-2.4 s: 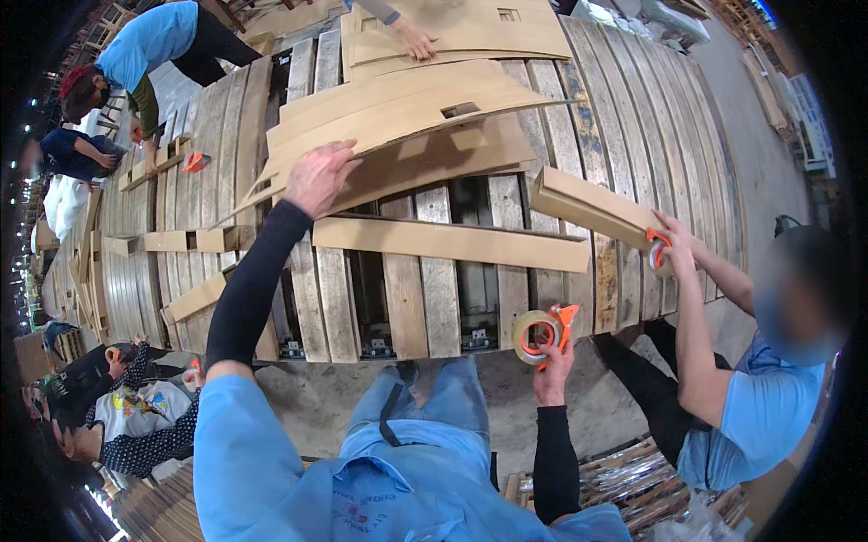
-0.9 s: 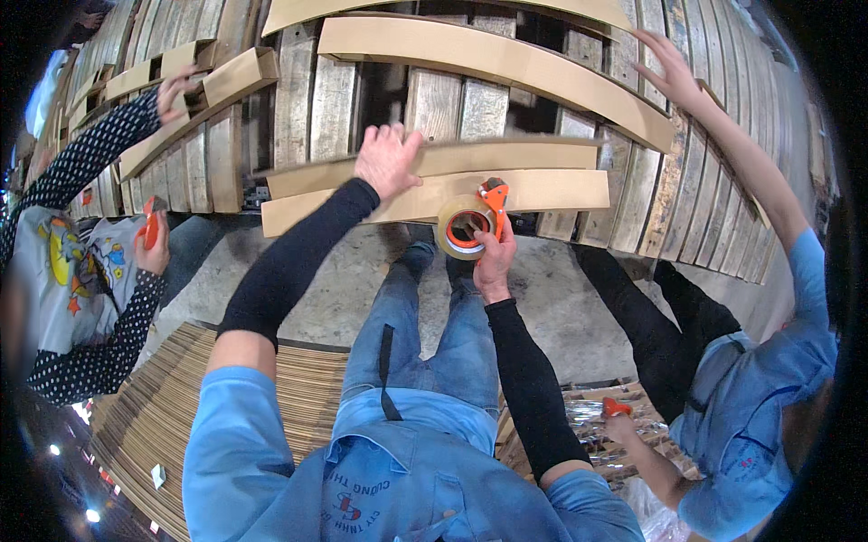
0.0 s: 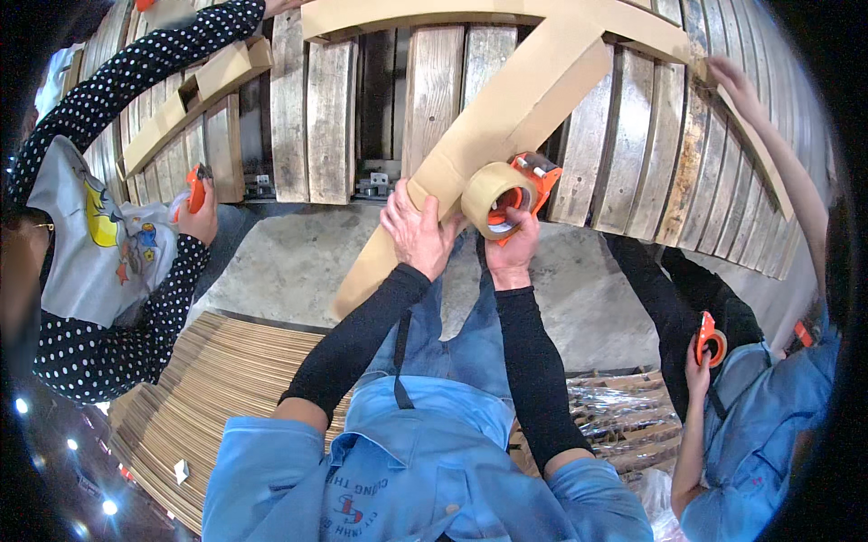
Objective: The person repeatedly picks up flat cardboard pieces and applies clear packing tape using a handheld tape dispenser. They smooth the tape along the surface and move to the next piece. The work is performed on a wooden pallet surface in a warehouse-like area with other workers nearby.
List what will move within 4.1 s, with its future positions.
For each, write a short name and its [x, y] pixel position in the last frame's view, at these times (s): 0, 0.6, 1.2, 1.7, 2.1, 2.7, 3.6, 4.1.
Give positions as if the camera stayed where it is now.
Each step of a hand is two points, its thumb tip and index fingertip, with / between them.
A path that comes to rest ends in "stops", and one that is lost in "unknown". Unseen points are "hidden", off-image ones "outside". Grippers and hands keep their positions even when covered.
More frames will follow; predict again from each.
orange tape dispenser with clear tape: [509, 194] [551, 207] [556, 202] [579, 255] [628, 260] [631, 236] [716, 218] [672, 172]
creased cardboard piece with square cutouts: [468, 156] [478, 153] [511, 163] [588, 188] [589, 210] [604, 185] [648, 165] [631, 172]
left hand: [449, 215]/[432, 200] [408, 171]/[414, 149] [475, 187]/[457, 164] [524, 223]/[521, 201] [539, 209]/[529, 187] [574, 219]/[560, 191] [637, 191]/[638, 179] [637, 195]/[634, 187]
right hand: [507, 209]/[512, 182] [548, 218]/[546, 191] [557, 208]/[551, 190] [587, 254]/[574, 232] [622, 258]/[625, 245] [634, 236]/[636, 224] [710, 231]/[728, 214] [677, 185]/[677, 169]

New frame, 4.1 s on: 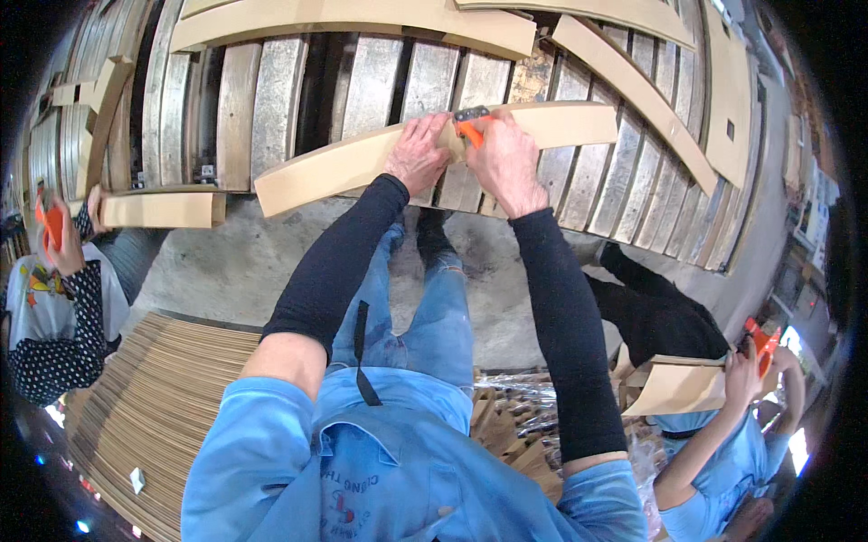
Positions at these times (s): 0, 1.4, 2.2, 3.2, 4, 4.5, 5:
orange tape dispenser with clear tape: [468, 131] [506, 203] [524, 226] [591, 268] [605, 245] [587, 299] [591, 289]
creased cardboard piece with square cutouts: [434, 142] [459, 137] [460, 140] [467, 36] outside outside outside
creased cardboard piece with square cutouts: hidden [662, 28] [662, 28] [662, 28] [662, 28] outside outside
left hand: [443, 166]/[440, 158] [449, 161]/[453, 132] [457, 160]/[465, 126] [455, 59]/[474, 28] outside [526, 21]/[523, 2] [531, 1]/outside
right hand: [475, 145]/[478, 127] [502, 222]/[501, 198] [522, 220]/[518, 209] [593, 265]/[596, 251] [609, 253]/[614, 237] [590, 310]/[597, 292] [595, 301]/[600, 282]

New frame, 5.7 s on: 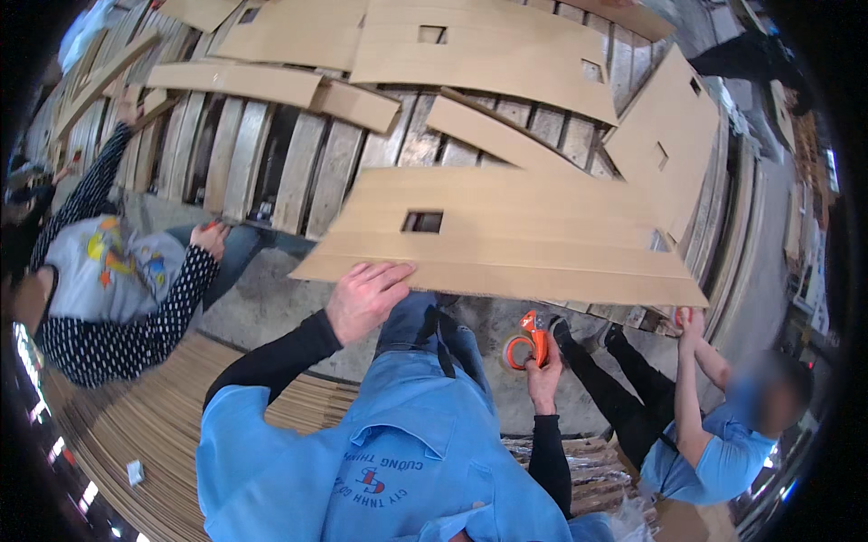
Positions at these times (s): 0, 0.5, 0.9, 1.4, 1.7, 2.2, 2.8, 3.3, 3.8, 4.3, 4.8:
orange tape dispenser with clear tape: [526, 346] [536, 338] [496, 278] [460, 283] [467, 277] [486, 292] [532, 273] [517, 249] [502, 259] [513, 278] [517, 286]
creased cardboard piece with square cutouts: [502, 237] [470, 237] [449, 228] [463, 239] [460, 239] [475, 256] [481, 245] [477, 245] [479, 238] [478, 247] [485, 243]
left hand: [396, 298]/[402, 290] [417, 259]/[407, 252] [405, 256]/[400, 249] [379, 266]/[365, 252] [420, 226]/[410, 203] [437, 289]/[440, 247] [457, 265]/[457, 250] [473, 261]/[473, 253] [477, 260]/[476, 245] [484, 259]/[478, 238] [484, 264]/[481, 240]
right hand: [531, 361]/[547, 331] [529, 352]/[534, 319] [499, 279]/[507, 252] [464, 289]/[481, 265] [469, 280]/[485, 260] [484, 298]/[496, 277] [528, 281]/[543, 254] [516, 264]/[523, 242] [501, 269]/[500, 258] [511, 296]/[511, 273] [515, 303]/[517, 281]

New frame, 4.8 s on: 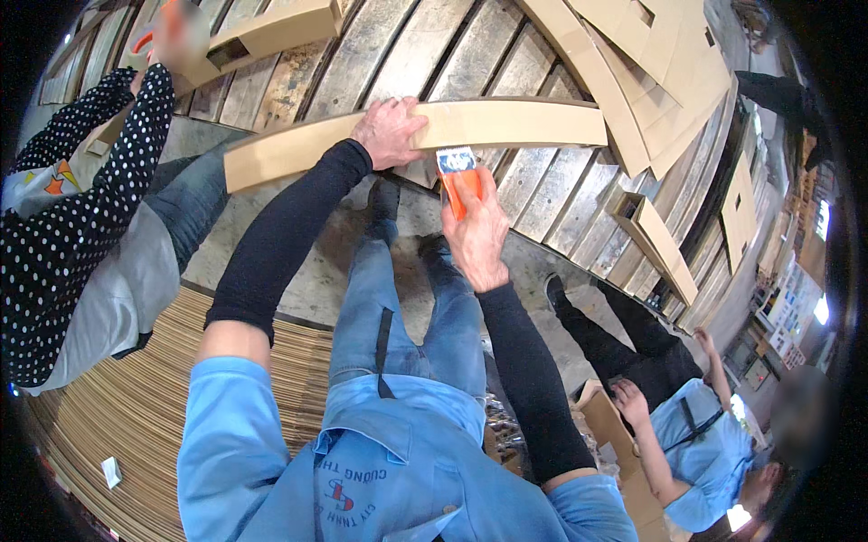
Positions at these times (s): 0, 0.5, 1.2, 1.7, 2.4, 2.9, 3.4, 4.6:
orange tape dispenser with clear tape: [458, 180] [465, 158] [468, 194] [476, 217] [485, 230] [494, 230] [564, 362] [631, 284]
creased cardboard piece with square cutouts: [423, 127] [437, 146] [450, 140] [453, 171] [476, 169] [492, 161] [583, 225] [603, 77]
left hand: [417, 154]/[418, 124] [424, 169]/[431, 136] [430, 155]/[437, 127] [442, 156]/[449, 142] [461, 195]/[465, 165] [485, 174]/[497, 151] [542, 236]/[534, 197] [644, 98]/[624, 63]
right hand: [452, 203]/[458, 173] [460, 189]/[466, 157] [459, 222]/[467, 192] [468, 239]/[476, 211] [476, 254]/[484, 230] [501, 236]/[501, 231] [565, 355]/[569, 344] [634, 292]/[630, 281]

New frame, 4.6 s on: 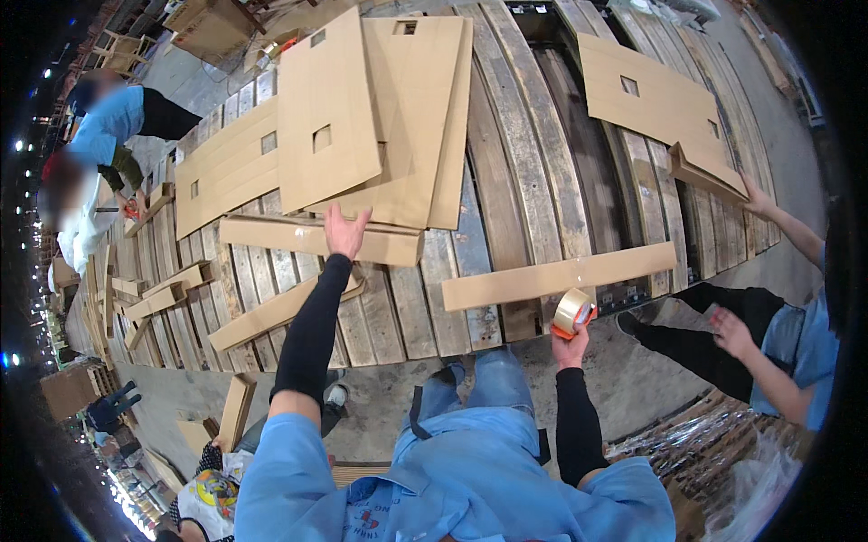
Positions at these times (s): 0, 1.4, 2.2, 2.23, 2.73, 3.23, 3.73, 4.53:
orange tape dispenser with clear tape: [572, 314] hidden [601, 396] [595, 391] [590, 372] [592, 376] [601, 387] [624, 342]
creased cardboard piece with square cutouts: [332, 119] [556, 383] [580, 329] [579, 327] [584, 325] [585, 342] [593, 347] [588, 330]
left hand: [373, 210]/[344, 205] [418, 435]/[419, 435] [465, 383]/[472, 378] [464, 382]/[472, 376] [503, 362]/[511, 338] [559, 347]/[543, 320] [569, 377]/[571, 365] [579, 355]/[579, 347]
right hand: [577, 323]/[575, 311] [597, 396]/[591, 384] [608, 399]/[616, 375] [602, 393]/[609, 372] [598, 378]/[600, 360] [601, 381]/[599, 362] [615, 386]/[608, 371] [636, 342]/[632, 322]

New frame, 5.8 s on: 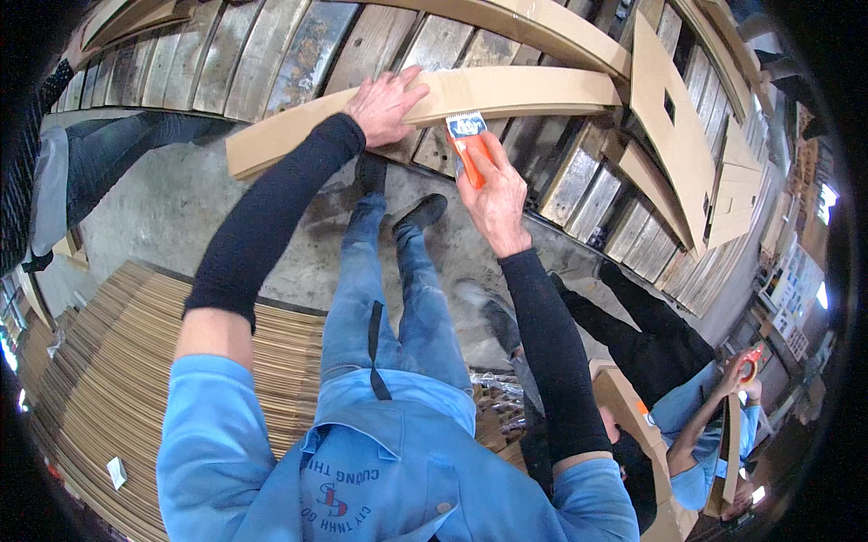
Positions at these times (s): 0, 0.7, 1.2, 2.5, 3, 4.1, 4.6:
orange tape dispenser with clear tape: [471, 146] [451, 135] [460, 145] hidden [554, 286] [571, 327] [583, 372]
creased cardboard piece with square cutouts: [431, 99] [469, 116] [449, 115] [475, 121] [537, 160] [631, 44] [631, 44]
creased cardboard piece with square cutouts: hidden hidden hidden hidden hidden [704, 156] [604, 289]
left hand: [406, 123]/[426, 97] [414, 137]/[422, 101] [412, 145]/[412, 113] [444, 132]/[440, 104] [391, 130]/[405, 106] [656, 106]/[663, 108] [510, 363]/[509, 365]
right hand: [466, 178]/[473, 149] [453, 171]/[455, 140] [459, 174]/[458, 145] [468, 168]/[469, 165] [556, 292]/[561, 276] [572, 344]/[570, 323] [585, 374]/[585, 360]

